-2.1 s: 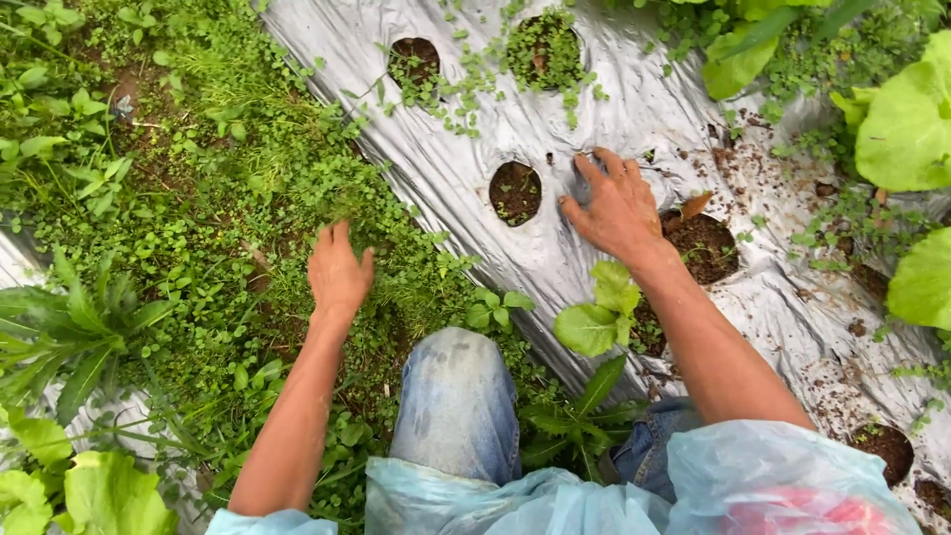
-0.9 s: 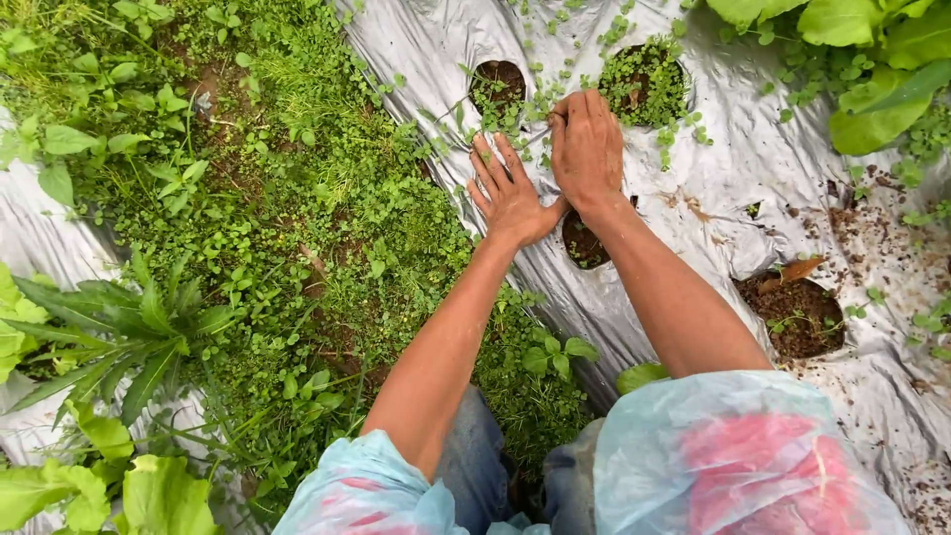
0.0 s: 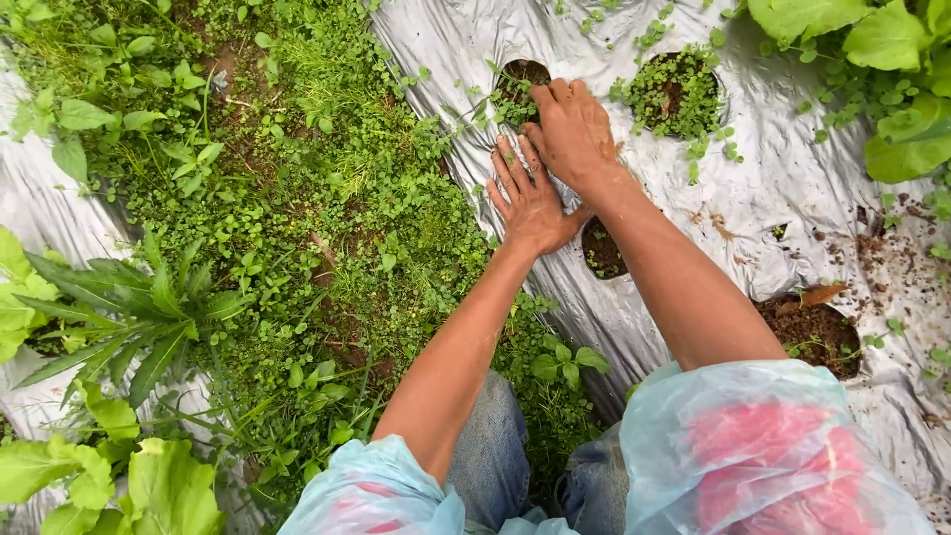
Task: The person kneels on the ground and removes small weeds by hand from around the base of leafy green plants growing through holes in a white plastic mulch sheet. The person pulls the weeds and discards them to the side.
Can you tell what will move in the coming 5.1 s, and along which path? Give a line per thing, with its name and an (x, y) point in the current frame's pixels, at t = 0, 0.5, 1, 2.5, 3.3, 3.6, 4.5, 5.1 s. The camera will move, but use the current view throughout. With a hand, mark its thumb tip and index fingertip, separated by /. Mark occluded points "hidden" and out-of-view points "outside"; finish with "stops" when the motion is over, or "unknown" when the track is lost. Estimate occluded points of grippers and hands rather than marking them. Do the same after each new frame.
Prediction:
small weed tuft: (513, 104) (509, 105) (508, 97) (515, 62) hidden hidden hidden hidden
left hand: (603, 200)/(524, 140) (606, 196)/(525, 140) (603, 205)/(526, 141) (511, 214)/(527, 149) (582, 209)/(532, 143) (591, 203)/(524, 141) (620, 193)/(532, 133) (618, 179)/(533, 140)
right hand: (539, 126)/(532, 94) (525, 125)/(512, 84) (530, 105)/(520, 81) (486, 85)/(499, 65) (526, 99)/(517, 94) (398, 211)/(363, 175) (676, 184)/(735, 151) (675, 179)/(733, 145)

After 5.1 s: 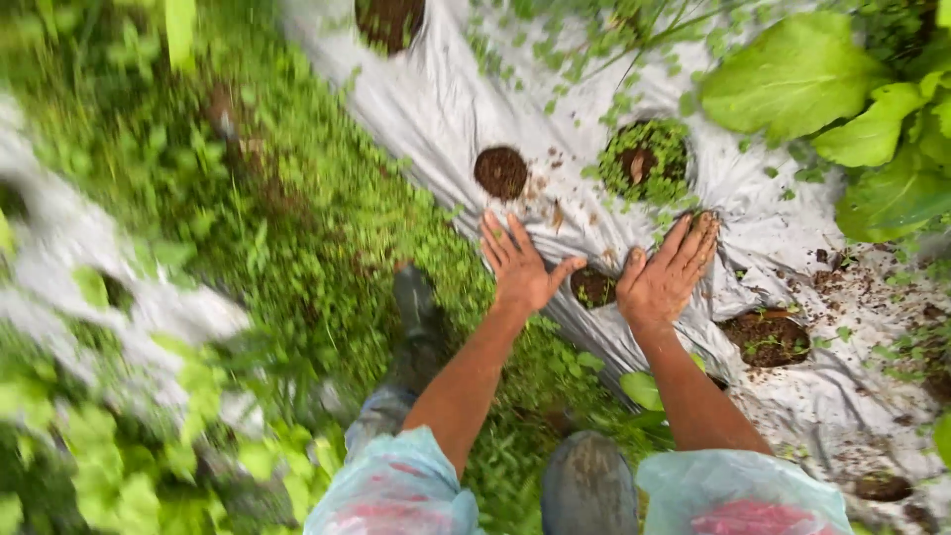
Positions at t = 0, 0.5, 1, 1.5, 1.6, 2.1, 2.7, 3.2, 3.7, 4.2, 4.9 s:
dense bunch of small-leaved weeds: (645, 160) (645, 160) (645, 160) (645, 160) (645, 160) (645, 158) (644, 163) (647, 162) (646, 163) (638, 173) (648, 190)
left hand: (582, 260)/(509, 213) (570, 276)/(524, 213) (584, 203)/(603, 159) (592, 198)/(598, 170) (593, 192)/(597, 166) (600, 174)/(599, 163) (603, 181)/(601, 172) (616, 193)/(619, 184) (606, 189)/(617, 174) (614, 188)/(627, 181) (593, 167)/(612, 145)
right hand: (635, 245)/(686, 215) (639, 248)/(687, 222) (658, 221)/(677, 216) (638, 218)/(648, 209) (641, 214)/(652, 204) (656, 218)/(653, 213) (644, 214)/(644, 207) (626, 207)/(636, 196) (636, 214)/(642, 211) (610, 213)/(636, 199) (651, 231)/(659, 216)

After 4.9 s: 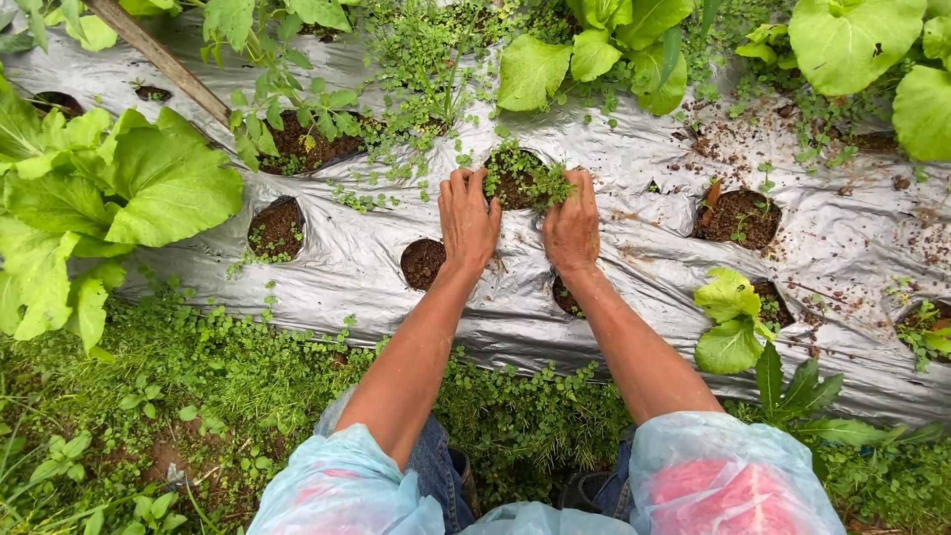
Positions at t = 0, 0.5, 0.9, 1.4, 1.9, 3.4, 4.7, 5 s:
left hand: (490, 200)/(487, 174) (488, 186)/(492, 173) (497, 181)/(502, 182) (510, 185)/(522, 154) (517, 189)/(525, 160) (518, 188)/(523, 179) (504, 208)/(506, 173) (499, 197)/(510, 184)
right hand: (564, 193)/(557, 177) (561, 202)/(557, 164) (564, 199)/(554, 175) (558, 190)/(549, 179) (565, 205)/(550, 184) (581, 209)/(568, 171) (537, 206)/(538, 173) (554, 202)/(546, 182)

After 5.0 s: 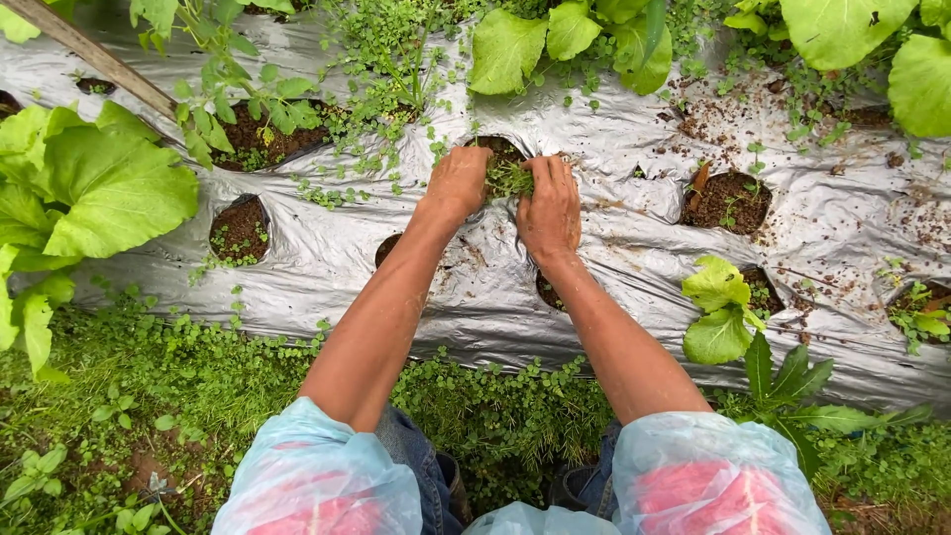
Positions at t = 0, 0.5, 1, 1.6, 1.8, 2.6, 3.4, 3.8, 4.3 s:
dense bunch of small-leaved weeds: (508, 177) (539, 169) (548, 166) (544, 169) (539, 169) (507, 170) (531, 168) (751, 222) outside
left hand: (477, 188)/(488, 172) (496, 153)/(499, 138) (497, 160)/(502, 142) (496, 165)/(506, 148) (470, 153)/(478, 131) (455, 164)/(468, 153) (507, 177)/(514, 166) (721, 230)/(727, 208) outside
right hand: (535, 192)/(525, 172) (562, 195)/(557, 158) (566, 198)/(567, 158) (564, 197)/(564, 157) (560, 196)/(557, 158) (527, 191)/(529, 169) (549, 192)/(555, 157) (747, 250)/(796, 219) outside

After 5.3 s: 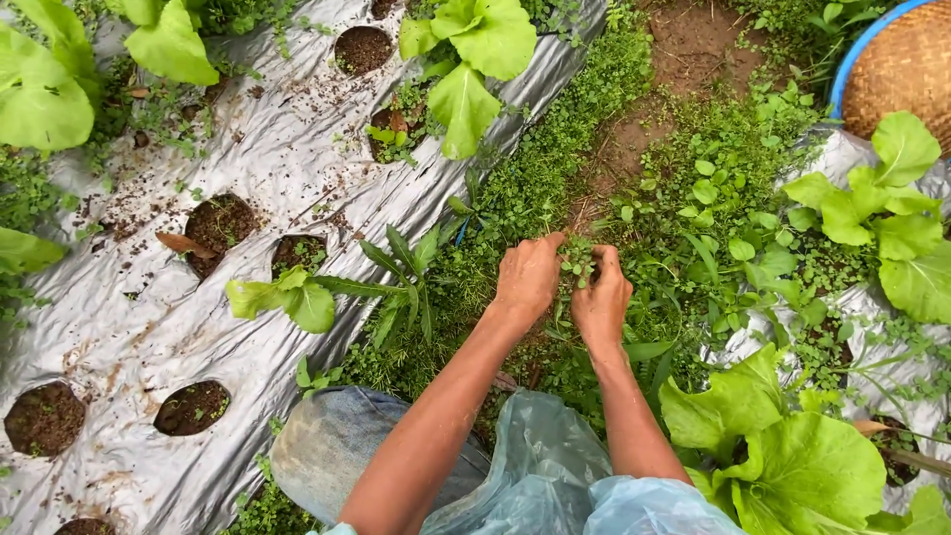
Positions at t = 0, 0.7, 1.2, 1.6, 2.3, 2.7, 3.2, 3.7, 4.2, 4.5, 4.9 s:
loose bunch of thin weed sprigs: (413, 101) (413, 101) (413, 101) (413, 101) (413, 101) (413, 101) (413, 101) (413, 101) (413, 101) (413, 101) (395, 87)
left hand: (550, 270)/(564, 256) (551, 270)/(563, 231) (513, 302)/(526, 278) (538, 464)/(540, 489) (407, 228)/(411, 196) (412, 208)/(409, 157) (412, 197)/(394, 156) (418, 201)/(411, 154) stops
right hand: (585, 281)/(589, 249) (588, 272)/(598, 236) (553, 265)/(561, 235) (494, 252)/(490, 239) (417, 130)/(408, 97) (445, 115)/(443, 85) (455, 118)/(457, 104) (471, 107)/(463, 99) (437, 106)/(439, 90) (440, 107)/(434, 101) (410, 91)/(407, 89)

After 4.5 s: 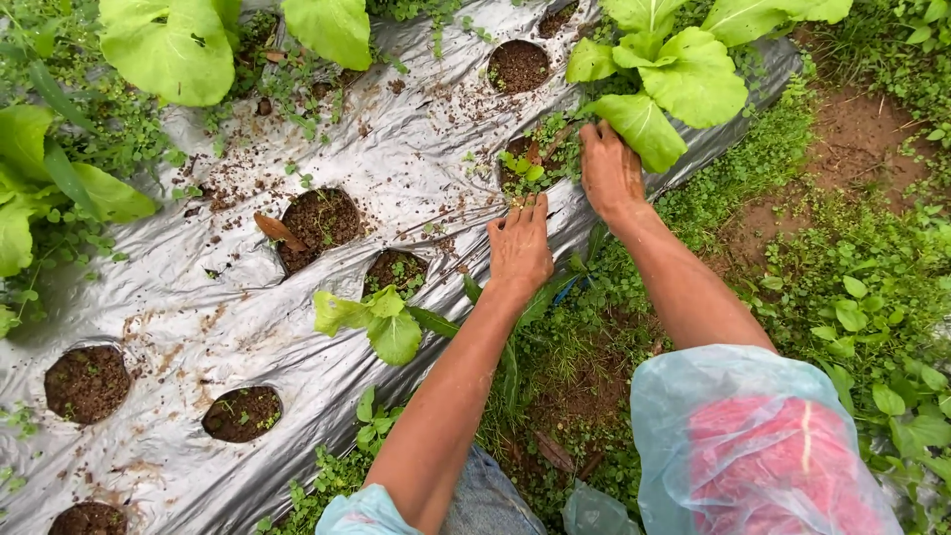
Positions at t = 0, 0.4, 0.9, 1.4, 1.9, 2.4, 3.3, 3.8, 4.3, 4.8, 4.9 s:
loose bunch of thin weed sprigs: (565, 137) (556, 126) (536, 125) (525, 165) (538, 190) (518, 183) (556, 152) (571, 143) (549, 153) (559, 143) (566, 144)
left hand: (537, 249)/(541, 199) (539, 250)/(540, 197) (540, 250)/(540, 198) (503, 220)/(501, 180) (508, 225)/(501, 197) (501, 235)/(502, 195) stops
right hand: (591, 156)/(586, 147) (573, 135)/(570, 131) (568, 157)/(557, 147) (548, 183)/(546, 154) (543, 208)/(541, 186) (528, 203)/(530, 184) (571, 179)/(561, 141) (583, 166)/(572, 141) (581, 171)/(569, 159) (589, 165)/(574, 138) (590, 164)/(579, 133)

